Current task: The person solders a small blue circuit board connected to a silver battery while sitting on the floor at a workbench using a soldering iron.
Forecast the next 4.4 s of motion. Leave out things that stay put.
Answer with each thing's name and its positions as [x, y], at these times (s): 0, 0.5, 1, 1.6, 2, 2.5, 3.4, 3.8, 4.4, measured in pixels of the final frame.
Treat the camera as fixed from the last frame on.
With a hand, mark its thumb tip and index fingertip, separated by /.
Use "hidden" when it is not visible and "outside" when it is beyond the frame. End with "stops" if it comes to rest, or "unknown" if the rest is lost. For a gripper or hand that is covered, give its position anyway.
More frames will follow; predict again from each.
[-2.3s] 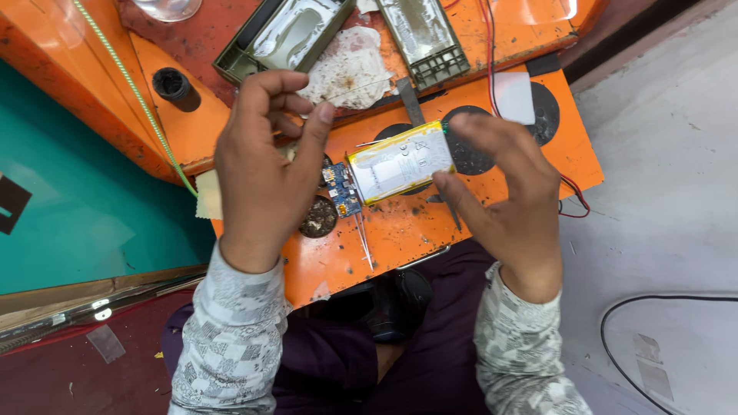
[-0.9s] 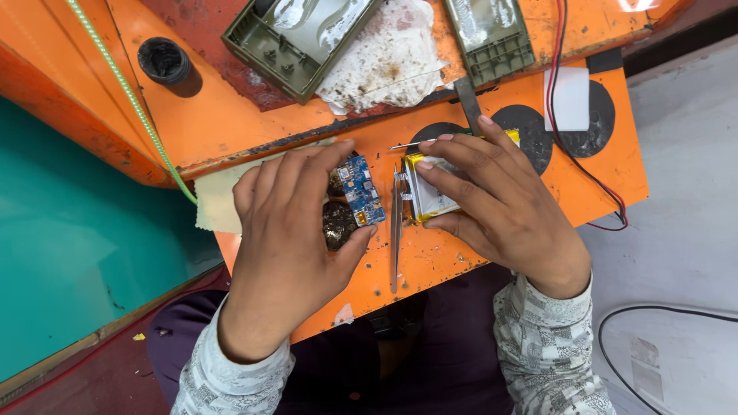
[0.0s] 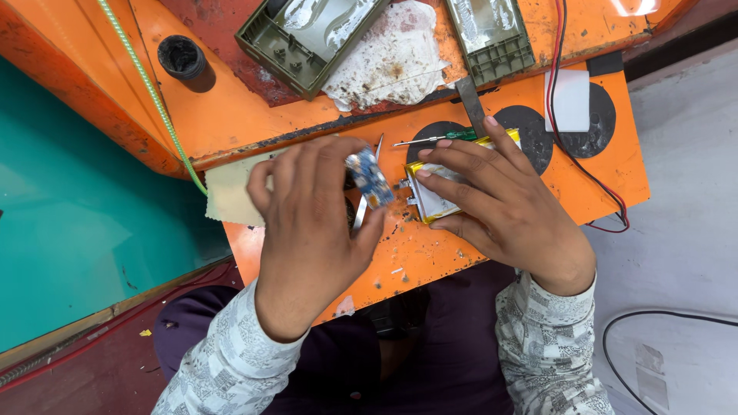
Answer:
small blue circuit board: [370, 179] [389, 205] [385, 200] [389, 202] stops
metal tweezers: [366, 198] [366, 156] stops
left hand: [383, 215]/[357, 147] [396, 241]/[387, 173] [388, 237]/[370, 168] [392, 236]/[371, 170] [396, 238]/[375, 169] [396, 241]/[373, 171] [394, 241]/[381, 173] stops
right hand: [434, 228]/[420, 174] [423, 231]/[415, 179] [431, 223]/[414, 180] [430, 224]/[412, 182] stops

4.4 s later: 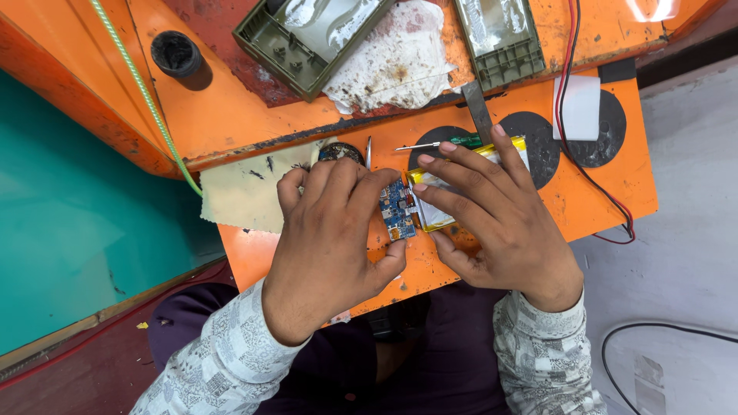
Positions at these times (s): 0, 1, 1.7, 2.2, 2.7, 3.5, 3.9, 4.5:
small blue circuit board: [398, 210] [396, 210] [392, 211] [394, 212] [389, 215] [397, 242] [397, 219] [397, 224]
left hand: [402, 246]/[392, 175] [402, 249]/[393, 179] [396, 251]/[388, 181] [398, 252]/[388, 183] [397, 254]/[388, 183] [399, 270]/[396, 210] [400, 256]/[398, 190] [399, 259]/[395, 167]
right hand: [433, 232]/[421, 190] [435, 232]/[420, 191] [414, 217]/[401, 202] [421, 167]/[421, 161] [444, 164]/[438, 156] [429, 278]/[436, 274] [410, 261]/[404, 251] [411, 255]/[415, 258]

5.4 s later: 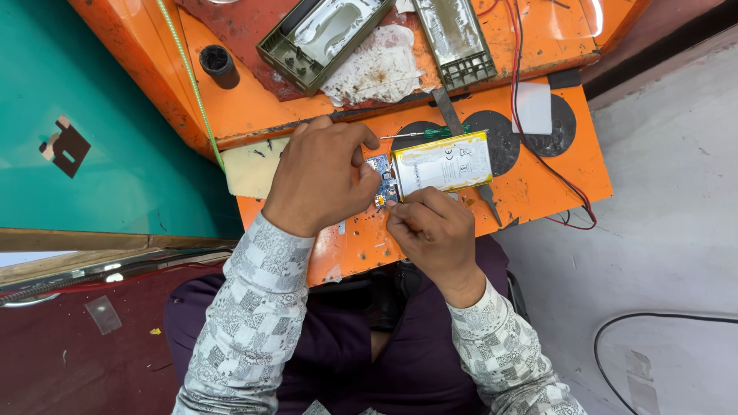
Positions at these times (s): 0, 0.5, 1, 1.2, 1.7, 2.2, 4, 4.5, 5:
small blue circuit board: [383, 181] [382, 179] [381, 177] [380, 176] [380, 175] [378, 174] [376, 176] [379, 175] [375, 168]
left hand: [365, 173]/[370, 149] [370, 172]/[371, 157] [370, 170]/[369, 153] [369, 184]/[371, 151] [378, 207]/[377, 147] [375, 211]/[374, 147] [372, 211]/[374, 144] [367, 202]/[370, 142] [362, 200]/[369, 143]
right hand: [390, 207]/[398, 212] [390, 206]/[397, 210] [391, 207]/[390, 204] [390, 207]/[391, 205] [391, 206]/[388, 202] [393, 206]/[390, 199] unknown

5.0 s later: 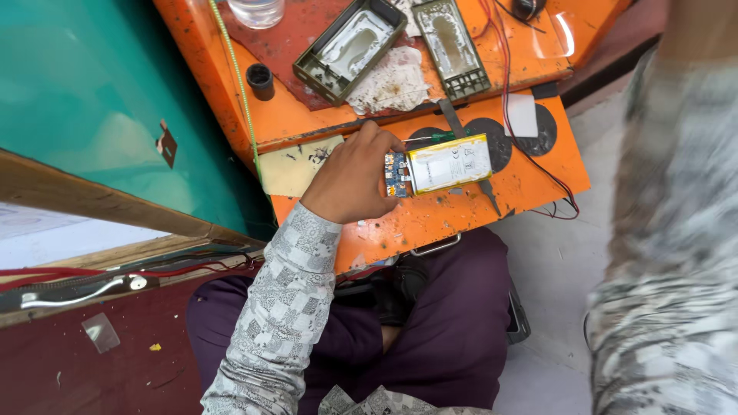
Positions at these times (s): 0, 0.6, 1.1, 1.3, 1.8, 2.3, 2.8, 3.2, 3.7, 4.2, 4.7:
small blue circuit board: [397, 174] [400, 176] [392, 186] [392, 186] [392, 186] [392, 186] [392, 186] [392, 186] [392, 185] [380, 153] [402, 140]
yellow-handled soldering iron: hidden [513, 207] [581, 223] [572, 246] [541, 251] [560, 213] [542, 179] [510, 143] [514, 190] [527, 198] [511, 170]
round yellow flux tin: hidden hidden [370, 170] [370, 170] [370, 172] [369, 170] [407, 130] [412, 102] stops
left hand: [389, 200]/[397, 151] [400, 208]/[399, 153] [361, 226]/[333, 170] [357, 221]/[327, 179] [361, 200]/[359, 180] [361, 196]/[356, 187] [402, 162]/[402, 149] [406, 170]/[401, 140] [400, 201]/[387, 157] [405, 178]/[378, 126] [427, 164]/[398, 107]
right hand: outside [513, 259]/[526, 224] [568, 282]/[590, 245] [555, 297]/[574, 265] [527, 300]/[548, 271] [550, 262]/[568, 228] [534, 207]/[554, 180] [517, 170]/[520, 138] [536, 227]/[532, 185] [559, 248]/[542, 192] [510, 198]/[522, 163]

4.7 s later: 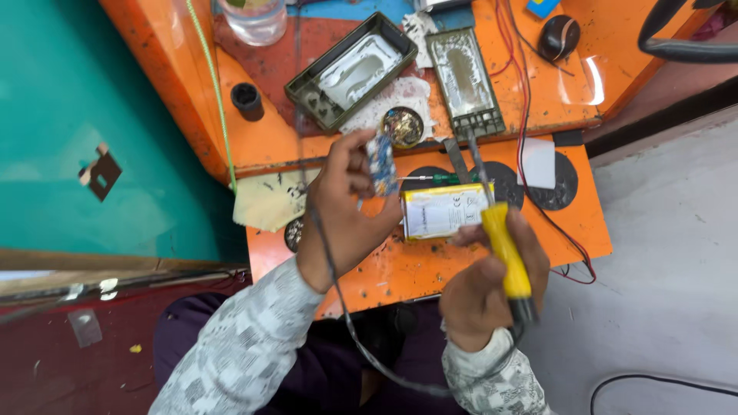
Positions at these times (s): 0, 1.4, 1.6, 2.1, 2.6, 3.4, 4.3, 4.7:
small blue circuit board: [382, 165] [374, 201] [377, 206] [381, 215] [384, 216] [388, 226] stops
yellow-handled soldering iron: [497, 226] [451, 174] [458, 179] [464, 241] [460, 249] [457, 253] [451, 246] [449, 246]
left hand: [402, 200]/[374, 130] [376, 227]/[370, 170] [375, 233]/[370, 174] [377, 243]/[378, 180] [383, 245]/[380, 182] [386, 246]/[378, 189] stops
right hand: [490, 262]/[512, 218] [454, 178]/[458, 162] [452, 186]/[471, 173] [458, 254]/[477, 232] [459, 258]/[472, 244] [454, 259]/[471, 249] [449, 253]/[466, 244] [447, 251]/[462, 245]

